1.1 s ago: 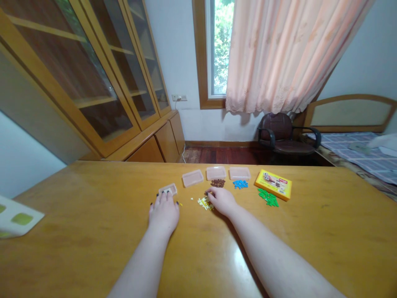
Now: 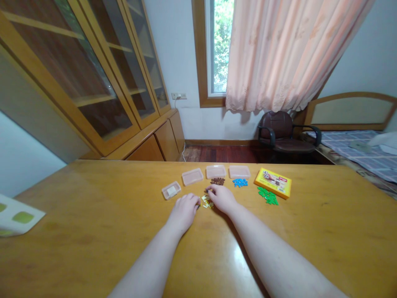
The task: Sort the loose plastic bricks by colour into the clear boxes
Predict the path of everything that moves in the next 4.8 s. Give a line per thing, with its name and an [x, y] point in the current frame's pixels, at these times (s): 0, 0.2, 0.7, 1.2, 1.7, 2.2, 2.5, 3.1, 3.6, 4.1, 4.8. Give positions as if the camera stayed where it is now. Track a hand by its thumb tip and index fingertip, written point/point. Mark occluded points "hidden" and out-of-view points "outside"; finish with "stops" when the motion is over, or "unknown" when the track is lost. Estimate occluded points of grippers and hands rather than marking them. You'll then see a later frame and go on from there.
bunch of cream bricks: [206, 202] [206, 202] [206, 202] [206, 202] [206, 202] [206, 202] [206, 202] [206, 202] [203, 200] [201, 196] [200, 193]
left hand: [197, 205]/[199, 205] [196, 205]/[200, 203] [196, 208]/[197, 206] [184, 200]/[185, 199] [198, 210]/[206, 209] [194, 209]/[200, 207] [185, 209]/[187, 213] [189, 210]/[192, 197] [202, 217]/[198, 201] [199, 208]/[202, 194] [205, 206]/[206, 194]

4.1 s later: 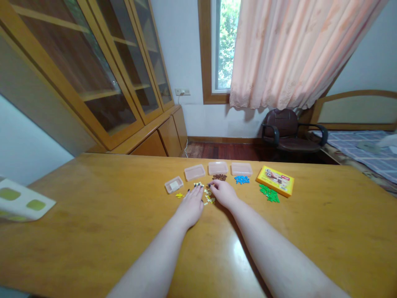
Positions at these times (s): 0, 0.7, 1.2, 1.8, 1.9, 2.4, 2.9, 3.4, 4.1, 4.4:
bunch of cream bricks: [203, 191] [202, 188] [199, 184] stops
left hand: [200, 203]/[204, 190] [206, 201]/[208, 190] [205, 201]/[204, 188] [204, 204]/[201, 192] [201, 204]/[196, 194] [199, 206]/[206, 198] [196, 198]/[199, 187] [198, 197]/[201, 189] [197, 197]/[202, 188] [201, 202]/[210, 198]

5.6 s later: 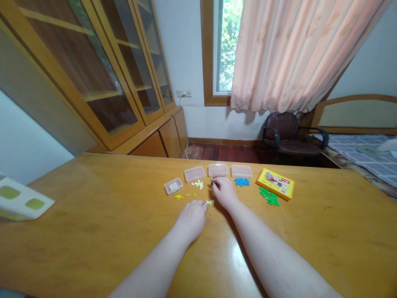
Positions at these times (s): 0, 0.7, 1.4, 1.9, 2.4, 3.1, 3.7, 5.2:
left hand: [201, 211]/[207, 212] [206, 209]/[214, 202] [202, 205]/[206, 199] [203, 204]/[205, 197] [201, 201]/[204, 192] [195, 198]/[195, 189] [207, 213]/[203, 199] [199, 209]/[181, 197]
right hand: [214, 184]/[210, 183] [215, 183]/[211, 181] [215, 183]/[211, 181] [209, 189]/[211, 198] [206, 195]/[202, 197] [204, 197]/[204, 187] [207, 194]/[204, 184] [213, 184]/[210, 182]

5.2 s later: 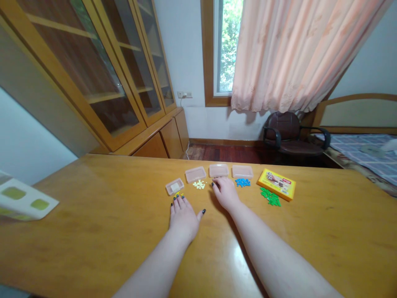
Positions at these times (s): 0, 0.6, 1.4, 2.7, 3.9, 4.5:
small clear plastic box with white label: [175, 186] [175, 186] [177, 185] [209, 197] [212, 200] [211, 200]
left hand: [201, 209]/[183, 197] [203, 211]/[185, 198] [177, 187]/[172, 177] [203, 200]/[209, 190] [209, 202]/[214, 193] [208, 202]/[212, 197]
right hand: [214, 185]/[212, 182] [206, 198]/[204, 185] [219, 184]/[217, 192] [205, 206]/[205, 194] [211, 194]/[212, 200] [210, 194]/[212, 202]

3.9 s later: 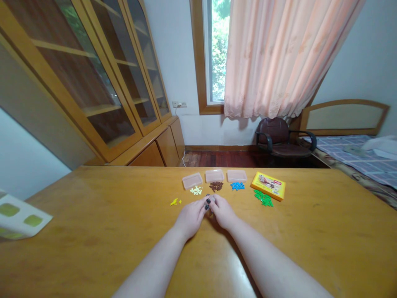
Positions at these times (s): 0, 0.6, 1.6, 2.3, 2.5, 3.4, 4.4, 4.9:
small clear plastic box with white label: [208, 204] [208, 205] [205, 200] [199, 207] [201, 206] [224, 192] [235, 196] [235, 195]
left hand: [206, 207]/[211, 198] [205, 207]/[209, 202] [192, 196]/[197, 189] [193, 196]/[197, 188] [189, 196]/[191, 186] [211, 217]/[205, 201] [212, 191]/[216, 189] [214, 192]/[217, 187]
right hand: [207, 199]/[209, 205] [207, 199]/[209, 208] [212, 195]/[209, 203] [205, 217]/[195, 209] [204, 210]/[198, 207] [228, 188]/[227, 193] [240, 191]/[236, 194] [241, 190]/[237, 193]

